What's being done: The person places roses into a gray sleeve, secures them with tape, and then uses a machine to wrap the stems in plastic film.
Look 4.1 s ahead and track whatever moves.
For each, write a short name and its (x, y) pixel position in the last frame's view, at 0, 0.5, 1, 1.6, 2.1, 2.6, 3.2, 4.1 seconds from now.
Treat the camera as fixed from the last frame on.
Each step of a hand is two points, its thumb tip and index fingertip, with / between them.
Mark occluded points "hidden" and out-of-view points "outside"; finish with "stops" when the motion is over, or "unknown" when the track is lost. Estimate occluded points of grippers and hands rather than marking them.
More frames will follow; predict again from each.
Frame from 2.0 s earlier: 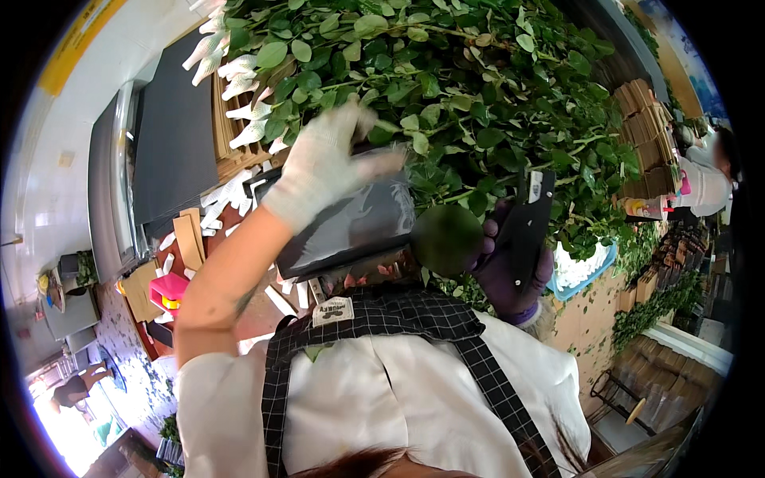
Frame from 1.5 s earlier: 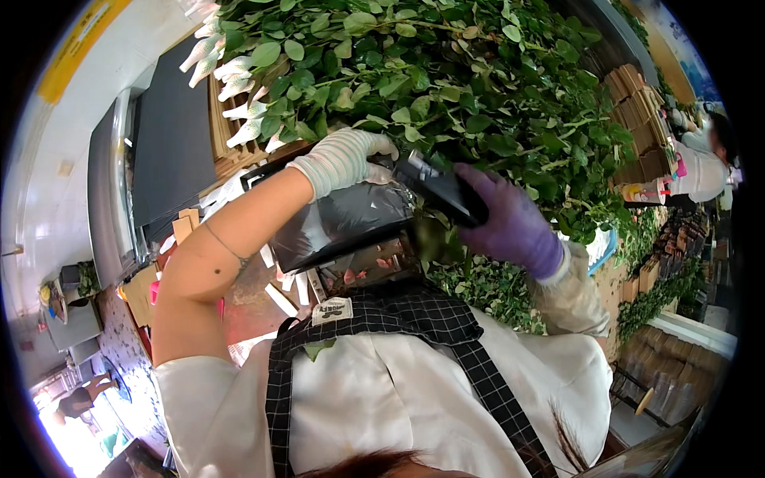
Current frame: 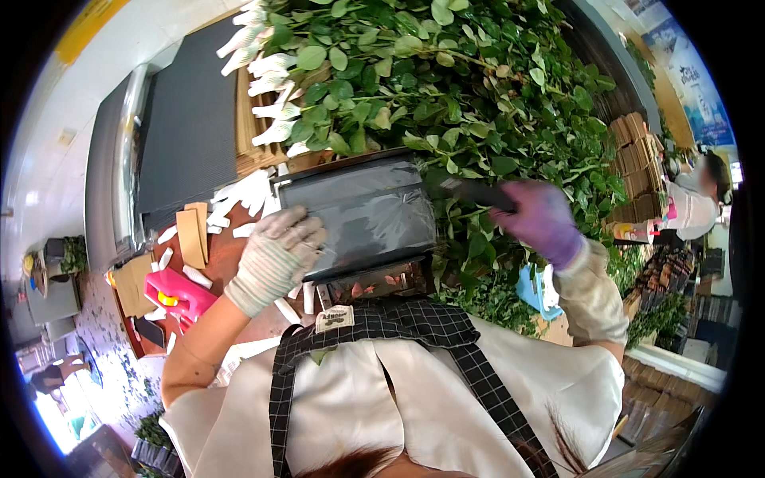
black stapler: (478, 194) (253, 310) (271, 254) hidden hidden (264, 264) stops
left hand: (313, 258)/(316, 235) (223, 296)/(245, 280) (273, 250)/(266, 248) (251, 344)/(230, 349) (235, 331)/(219, 333) (206, 309)/(216, 307) (202, 289)/(202, 288) (206, 282)/(212, 291)
right hand: (494, 211)/(502, 196) (448, 225)/(437, 208) (302, 263)/(293, 237) (198, 322)/(191, 279) (201, 289)/(205, 282) (354, 311)/(347, 310) (333, 327)/(329, 324) (323, 317)/(325, 313)

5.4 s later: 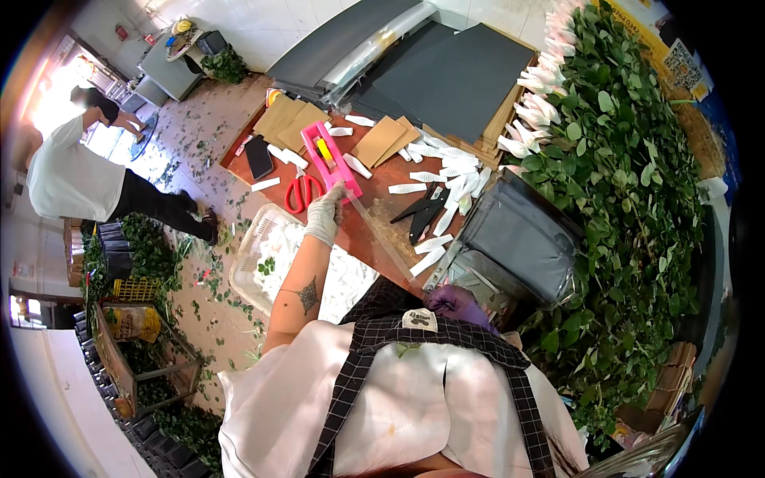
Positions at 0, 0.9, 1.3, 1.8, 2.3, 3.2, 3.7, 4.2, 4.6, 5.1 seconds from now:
long clear tape strip: (386, 243) (497, 290) (546, 312) (525, 316) (548, 316) hidden hidden hidden hidden hidden
left hand: (340, 182)/(341, 194) (479, 134)/(480, 142) (573, 223)/(566, 222) (541, 234)/(537, 222) (542, 293)/(564, 283) (462, 351)/(479, 348) (408, 255)/(418, 251) (399, 245)/(406, 234) (404, 243)/(402, 226) (402, 242)/(398, 221)
right hand: (435, 314)/(429, 307) (511, 339)/(513, 335) (543, 349)/(551, 347) (533, 355)/(540, 355) (539, 351)/(537, 351) (501, 321)/(503, 320) (507, 316)/(508, 317) (465, 288)/(453, 283) (343, 173)/(349, 171) (360, 203)/(362, 205)

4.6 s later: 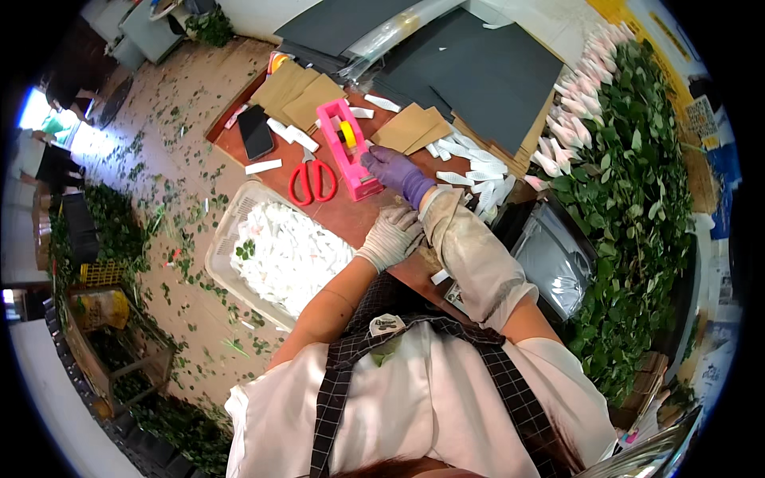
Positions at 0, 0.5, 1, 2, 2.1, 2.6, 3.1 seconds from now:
rose bouquet in gray sleeve: (550, 258) (550, 258) (550, 258) (550, 258) (550, 258) (550, 258) (529, 265)
left hand: (418, 244)/(418, 225) (414, 242)/(409, 218) (397, 233)/(393, 215) (366, 186)/(332, 167) (380, 196)/(350, 176) (480, 235)/(490, 221) (472, 219)/(471, 215)
right hand: (358, 162)/(363, 159) (369, 196)/(370, 197) (361, 181)/(367, 190) (529, 242)/(525, 237) (558, 251)/(551, 246) (555, 241)/(573, 228) (524, 335)/(521, 326)

